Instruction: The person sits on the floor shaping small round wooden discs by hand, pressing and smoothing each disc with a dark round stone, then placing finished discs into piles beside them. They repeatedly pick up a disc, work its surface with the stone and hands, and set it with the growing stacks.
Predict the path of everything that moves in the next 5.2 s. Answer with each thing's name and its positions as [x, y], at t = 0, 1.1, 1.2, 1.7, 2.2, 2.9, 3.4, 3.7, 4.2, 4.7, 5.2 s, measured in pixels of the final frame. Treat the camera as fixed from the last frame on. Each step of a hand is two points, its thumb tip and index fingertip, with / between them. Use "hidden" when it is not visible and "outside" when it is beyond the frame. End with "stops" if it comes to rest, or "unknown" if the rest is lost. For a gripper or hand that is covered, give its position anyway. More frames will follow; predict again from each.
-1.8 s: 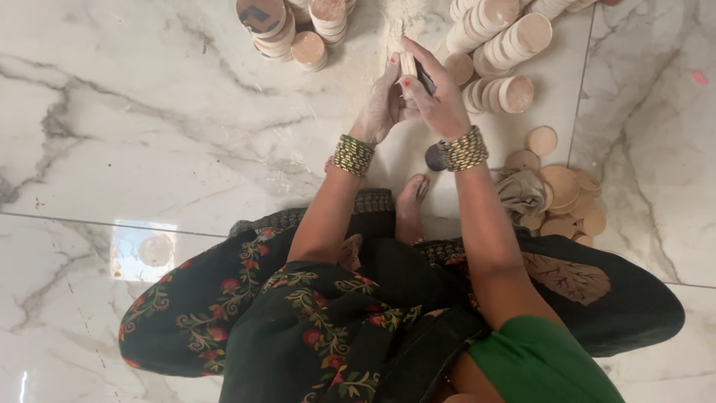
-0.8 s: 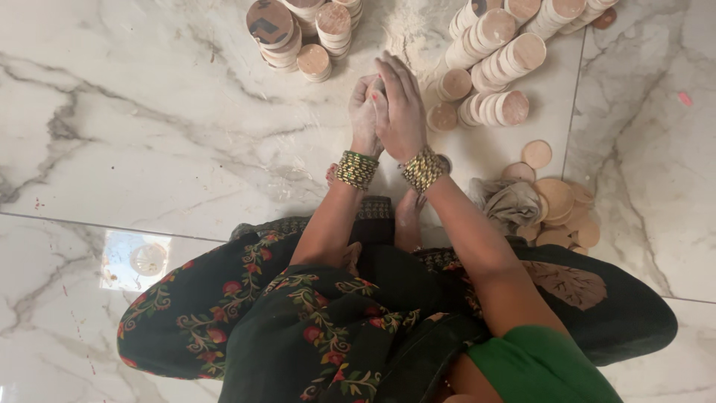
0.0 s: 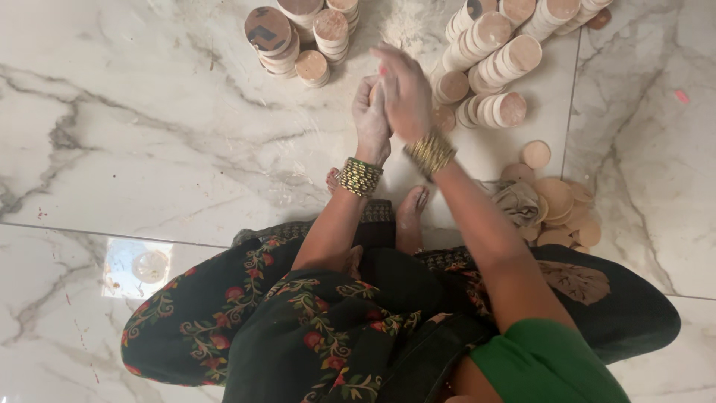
small bunch of wooden discs: [378, 94] [370, 107] [378, 106] [375, 99] [366, 113] [391, 117] [401, 118] [376, 82] [383, 84] [391, 95] [394, 78]
left hand: [379, 82]/[386, 81] [364, 83]/[370, 86] [373, 89]/[377, 86] [372, 80]/[381, 84] [364, 92]/[368, 93] [379, 90]/[383, 98] [389, 88]/[393, 94] [366, 58]/[374, 65] [377, 71]/[381, 70] [377, 64]/[382, 76] [366, 60]/[372, 60]
right hand: [386, 67]/[377, 48] [373, 117]/[372, 90] [386, 105]/[377, 79] [374, 107]/[376, 82] [364, 120]/[361, 92] [378, 77]/[365, 64] [381, 71]/[367, 63] [376, 93]/[376, 63] [386, 92]/[383, 63] [396, 107]/[395, 76] [398, 93]/[406, 59]

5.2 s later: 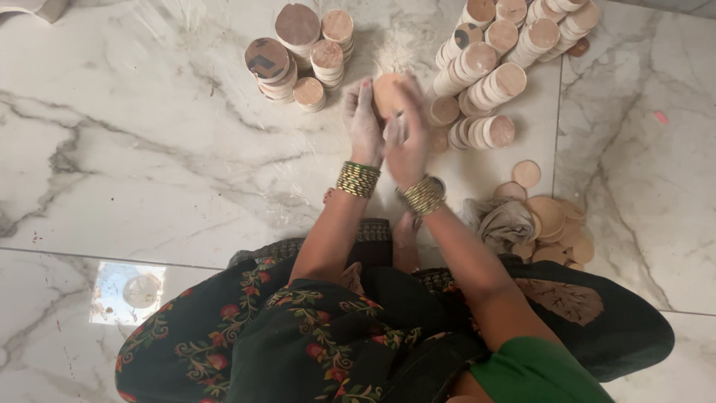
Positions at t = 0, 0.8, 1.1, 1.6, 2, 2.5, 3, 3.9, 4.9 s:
small bunch of wooden discs: [389, 95] [394, 109] [383, 92] [389, 94] [311, 79] [307, 88] stops
small bunch of wooden discs: [500, 131] [500, 131] [500, 131] [500, 131] [500, 131] [500, 130] [502, 117] [397, 83] [385, 78]
left hand: [361, 82]/[367, 81] [383, 87]/[387, 93] [372, 74]/[376, 84] [373, 73]/[373, 75] [311, 84]/[292, 66] [335, 87]/[284, 72] [342, 54]/[370, 36] [405, 76]/[407, 69] [388, 71]/[394, 66]
right hand: [394, 109]/[400, 77] [393, 81]/[376, 68] [387, 102]/[388, 66] [411, 95]/[399, 78] [453, 82]/[442, 64] [488, 139]/[506, 127] [485, 129]/[515, 116] [403, 61]/[398, 42] [385, 53]/[378, 44]

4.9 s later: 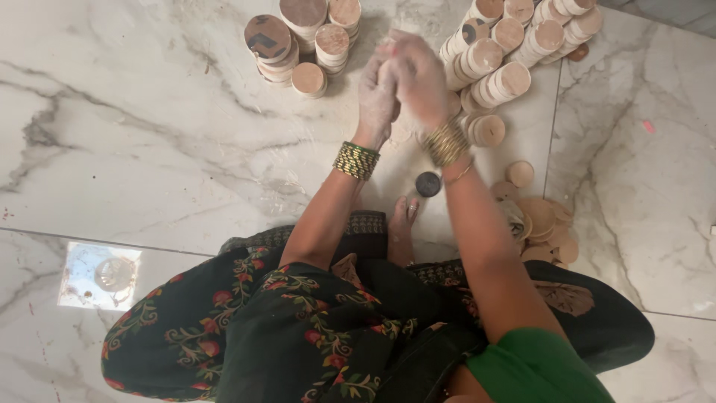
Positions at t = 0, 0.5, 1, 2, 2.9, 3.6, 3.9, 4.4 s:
small bunch of wooden discs: [392, 74] [390, 69] [388, 67] [386, 75] [376, 80] [401, 82] [384, 85] [376, 97]
left hand: [394, 65]/[401, 60] [386, 54]/[394, 51] [394, 56]/[399, 49] [389, 57]/[392, 55] [368, 70]/[379, 57] [388, 68]/[396, 62] [386, 72]/[392, 70] [374, 80]/[380, 79]
right hand: [395, 49]/[388, 39] [394, 42]/[378, 35] [388, 39]/[380, 34] [401, 45]/[388, 29] [377, 94]/[369, 67] [439, 80]/[419, 57] [380, 96]/[387, 58] [376, 96]/[374, 72]

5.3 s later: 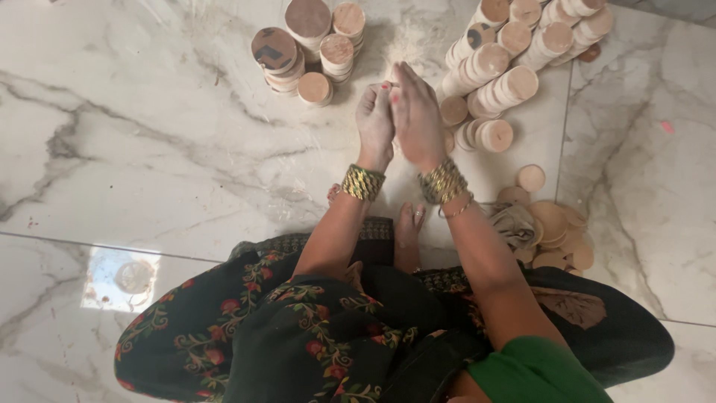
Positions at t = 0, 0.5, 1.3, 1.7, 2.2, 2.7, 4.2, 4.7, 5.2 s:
small bunch of wooden discs: [392, 105] [418, 114] [400, 109] [410, 111] [411, 112] [313, 85] [313, 77] stops
left hand: [380, 90]/[389, 90] [414, 99]/[411, 89] [395, 92]/[402, 91] [396, 95]/[404, 97] [398, 101]/[408, 99] [309, 83]/[294, 67] [282, 79]/[301, 60] [330, 95]/[311, 107] [373, 93]/[353, 84]
right hand: [394, 100]/[396, 71] [429, 78]/[413, 68] [397, 66]/[386, 57] [402, 69]/[389, 55] [422, 93]/[413, 72] [437, 102]/[422, 92] [427, 111]/[414, 101] [503, 123]/[522, 113] [481, 137]/[510, 125]

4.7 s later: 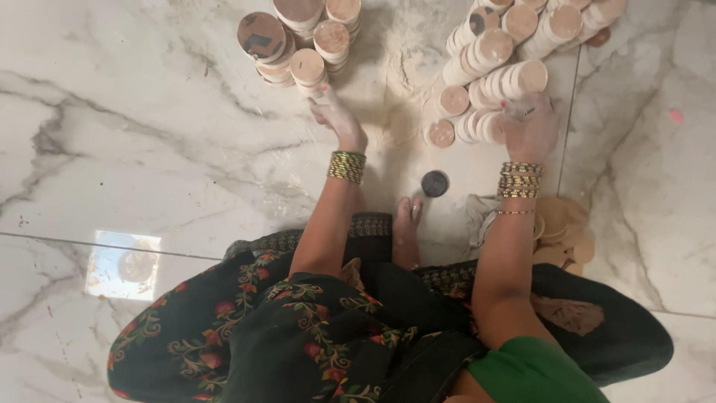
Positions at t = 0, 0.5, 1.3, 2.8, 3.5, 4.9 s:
small bunch of wooden discs: [506, 125] [493, 124] [410, 109] [368, 105] [384, 108] [390, 110]
left hand: [325, 84]/[307, 97] [370, 81]/[349, 72] [398, 92]/[415, 85] [365, 91]/[374, 88] [381, 89]/[388, 87] [387, 89]/[392, 89]
right hand: [506, 112]/[525, 101] [483, 127]/[513, 114] [415, 103]/[405, 90] [367, 122]/[362, 97] [374, 93]/[370, 64] [387, 72]/[371, 60]

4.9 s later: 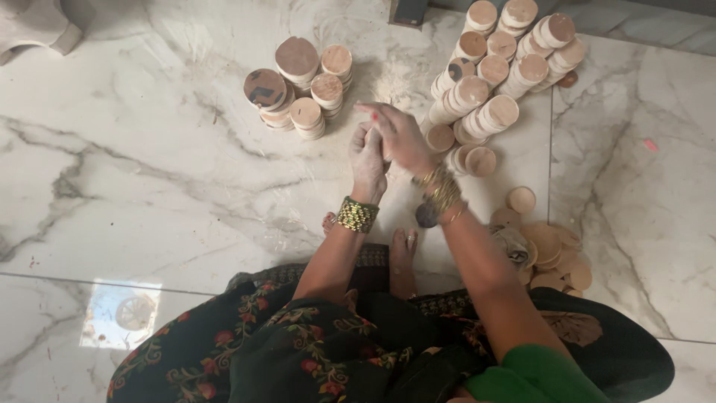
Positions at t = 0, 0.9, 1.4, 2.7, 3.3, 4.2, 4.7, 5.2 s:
small bunch of wooden discs: [380, 146] [383, 133] [382, 142] [396, 142] [364, 134] [298, 102] stops
small bunch of wooden discs: [481, 161] [481, 161] [481, 161] [481, 161] [481, 161] [481, 161] [479, 160] [446, 134]
dark piece of sandpaper: hidden [410, 133] [382, 112] [400, 112] hidden hidden hidden hidden
left hand: [377, 127]/[383, 128] [375, 122]/[373, 116] [380, 126]/[384, 128] [396, 135]/[386, 121] [358, 129]/[357, 123] [313, 107]/[295, 101] [338, 115]/[306, 111] [397, 130]/[401, 122]
right hand: [375, 112]/[361, 102] [433, 105]/[393, 104] [365, 107]/[361, 92] [407, 101]/[389, 93] [422, 121]/[407, 113] [403, 140]/[394, 130] [472, 163]/[492, 154] [451, 142]/[451, 125]

